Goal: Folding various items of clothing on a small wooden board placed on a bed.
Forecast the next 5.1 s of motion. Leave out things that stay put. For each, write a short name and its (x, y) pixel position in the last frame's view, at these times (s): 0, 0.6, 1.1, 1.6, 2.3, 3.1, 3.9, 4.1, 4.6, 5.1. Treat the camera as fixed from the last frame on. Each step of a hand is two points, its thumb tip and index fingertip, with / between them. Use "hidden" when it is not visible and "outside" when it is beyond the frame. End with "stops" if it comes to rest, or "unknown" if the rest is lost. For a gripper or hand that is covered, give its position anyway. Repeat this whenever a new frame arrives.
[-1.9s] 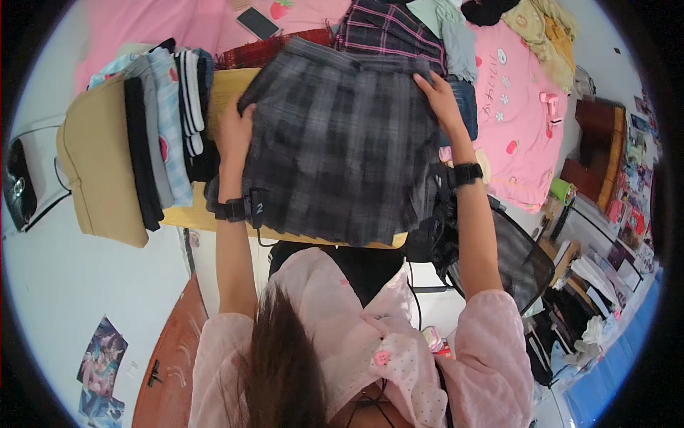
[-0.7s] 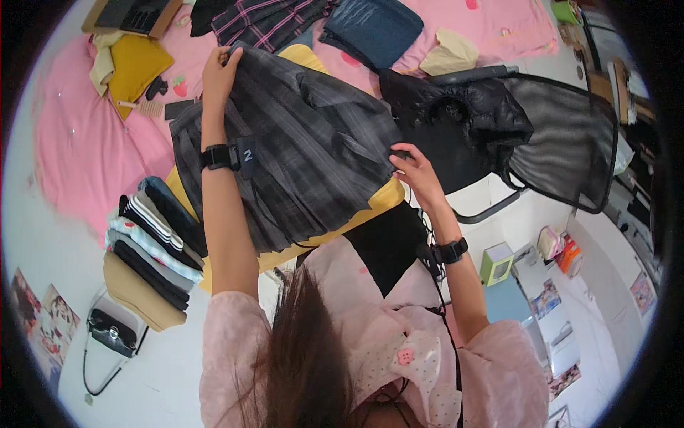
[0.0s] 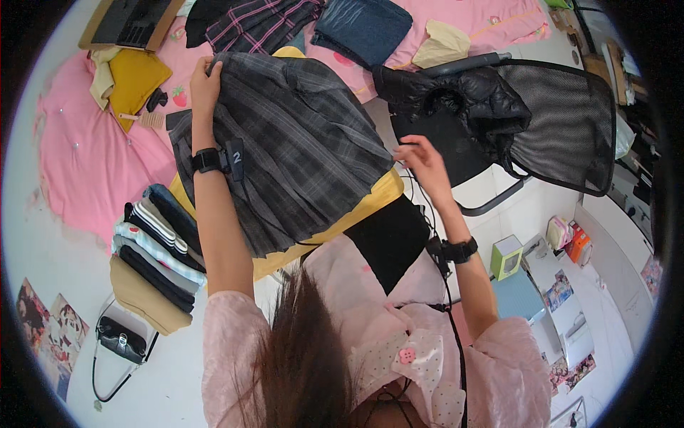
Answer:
gray plaid pleated skirt: (280, 148) (291, 144) (291, 139) (291, 142) (277, 151) (273, 147) (270, 175) (275, 163) (281, 154) (288, 170)
left hand: (218, 61)/(215, 59) (226, 59)/(222, 56) (238, 62)/(231, 56) (242, 55)/(232, 51) (224, 195)/(203, 202) (213, 181)/(205, 178) (219, 202)/(197, 198) (259, 225)/(249, 223) (365, 221)/(358, 204) (334, 246)/(333, 230)
right hand: (408, 152)/(403, 141) (428, 136)/(418, 130) (427, 114)/(424, 111) (442, 109)/(441, 104) (330, 67)/(339, 36) (361, 114)/(364, 101) (350, 174)/(349, 172) (366, 165)/(371, 155) (306, 49)/(313, 45) (364, 73)/(363, 65)

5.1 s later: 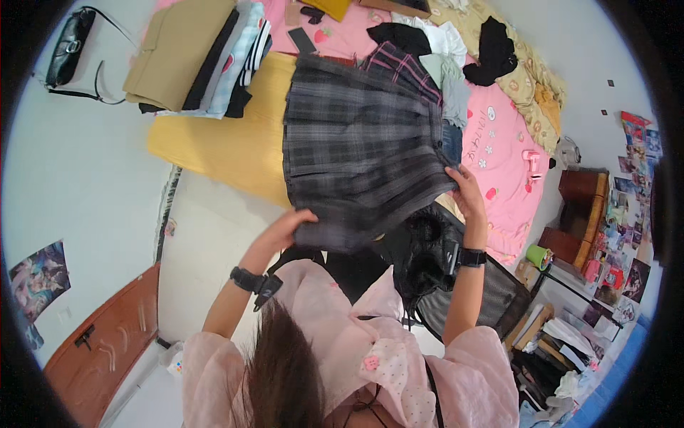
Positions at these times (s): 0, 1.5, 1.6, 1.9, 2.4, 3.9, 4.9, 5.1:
gray plaid pleated skirt: (358, 150) (352, 128) (348, 129) (332, 124) (325, 118) (341, 130) (354, 136) (352, 134)
left hand: (316, 219)/(320, 211) (296, 117)/(291, 102) (292, 117)/(288, 102) (263, 120)/(262, 89) (367, 115)/(373, 97) (325, 132)/(327, 111) (326, 107)/(323, 86) (296, 100)/(289, 79)
right hand: (447, 166)/(446, 164) (413, 168)/(414, 169) (413, 166)/(413, 167) (396, 146)/(394, 148) (388, 125)/(385, 126) (421, 138)/(430, 137) (424, 153)/(425, 151) (415, 157)/(423, 150)

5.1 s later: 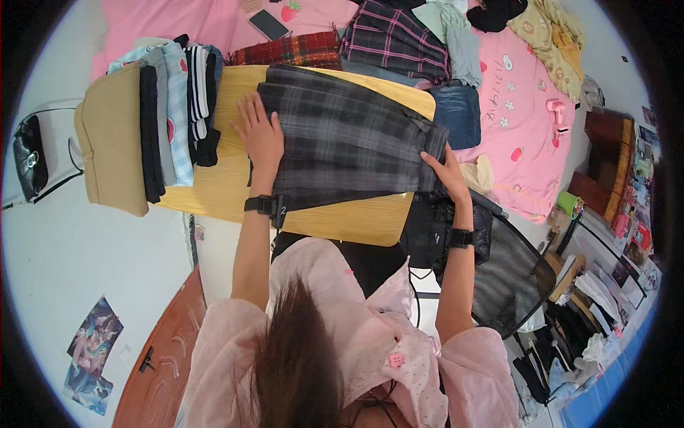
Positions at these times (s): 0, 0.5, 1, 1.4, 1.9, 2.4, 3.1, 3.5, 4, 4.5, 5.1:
gray plaid pleated skirt: (344, 139) (361, 143) (320, 136) (320, 146) (325, 139) (320, 136) (330, 139) (325, 138) (317, 135) (317, 128) (320, 137)
left hand: (271, 113)/(256, 93) (313, 108)/(341, 90) (317, 129)/(342, 116) (304, 138)/(326, 123) (297, 150)/(316, 137) (272, 151)/(253, 135) (263, 183)/(261, 177) (263, 187)/(264, 183) (230, 179)/(243, 175) (232, 158)/(246, 157) (251, 162)/(232, 141)
right hand: (424, 152)/(432, 137) (445, 155)/(451, 147) (317, 103)/(349, 75) (293, 116)/(314, 72) (285, 127)/(296, 88) (411, 115)/(413, 87) (415, 162)/(440, 140) (331, 192)/(321, 165) (330, 170)/(327, 162) (327, 179)/(325, 163) (398, 133)/(410, 114)

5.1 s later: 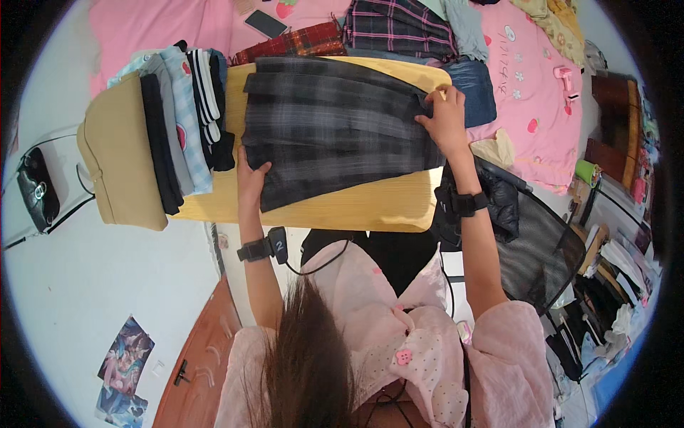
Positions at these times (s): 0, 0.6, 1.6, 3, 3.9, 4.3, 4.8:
gray plaid pleated skirt: (340, 126) (347, 121) (339, 157) (356, 127) (362, 124) (381, 117) (384, 121)
left hand: (271, 161)/(249, 143) (324, 120)/(353, 81) (302, 254)/(308, 230) (295, 75)/(276, 47) (281, 121)/(258, 101) (368, 114)/(355, 86) (322, 141)/(309, 116)
right hand: (419, 114)/(429, 93) (398, 154)/(374, 143) (410, 232)/(386, 219) (432, 134)/(439, 136) (441, 140)/(458, 119) (465, 148)/(472, 133) (433, 112)/(456, 82)

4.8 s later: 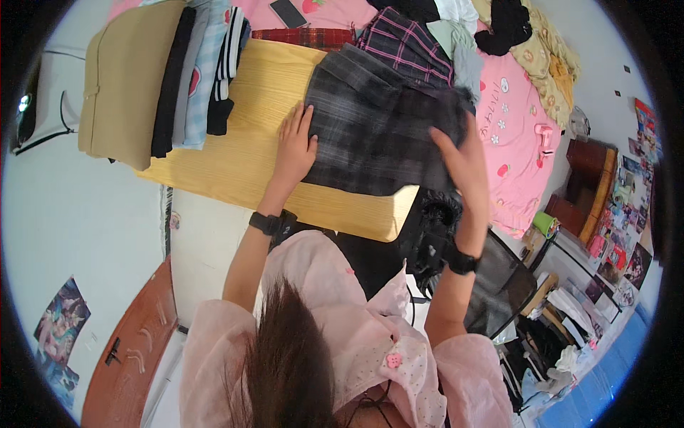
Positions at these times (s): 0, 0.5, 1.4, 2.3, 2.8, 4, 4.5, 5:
gray plaid pleated skirt: (383, 128) (344, 114) (348, 132) (318, 138) (315, 147) (138, 67) (132, 59) (126, 58)
left hand: (315, 134)/(310, 107) (308, 109)/(301, 96) (327, 125)/(309, 97) (265, 145)/(267, 141) (208, 152)/(252, 124) (119, 116)/(99, 129) (161, 72)/(140, 66) (349, 77)/(343, 61)
right hand: (434, 129)/(457, 111) (321, 113)/(328, 101) (374, 135)/(374, 124) (348, 140)/(352, 130) (361, 159)/(365, 124) (160, 42)/(176, 23) (346, 55)/(339, 58) (471, 95)/(467, 92)

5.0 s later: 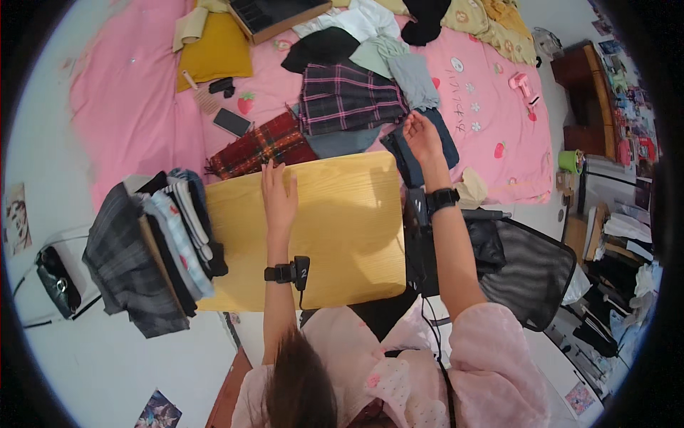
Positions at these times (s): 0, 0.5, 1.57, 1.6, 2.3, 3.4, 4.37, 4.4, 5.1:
black and pink plaid skirt: (351, 98) (348, 100) (307, 83) (296, 87) (299, 268) (311, 223) (316, 223) stops
left hand: (293, 178)/(282, 165) (294, 187)/(283, 169) (301, 179)/(270, 162) (302, 176)/(264, 160) (157, 286)/(142, 268) (258, 258)/(242, 247) (331, 205)/(330, 198) (333, 207)/(332, 199) (339, 204)/(335, 200)
right hand: (417, 114)/(412, 113) (408, 114)/(410, 114) (342, 54)/(355, 60) (334, 56)/(350, 62) (487, 210)/(443, 172) (351, 244)/(363, 241) (348, 186)/(352, 192) (349, 187)/(354, 192) (350, 197)/(350, 190)

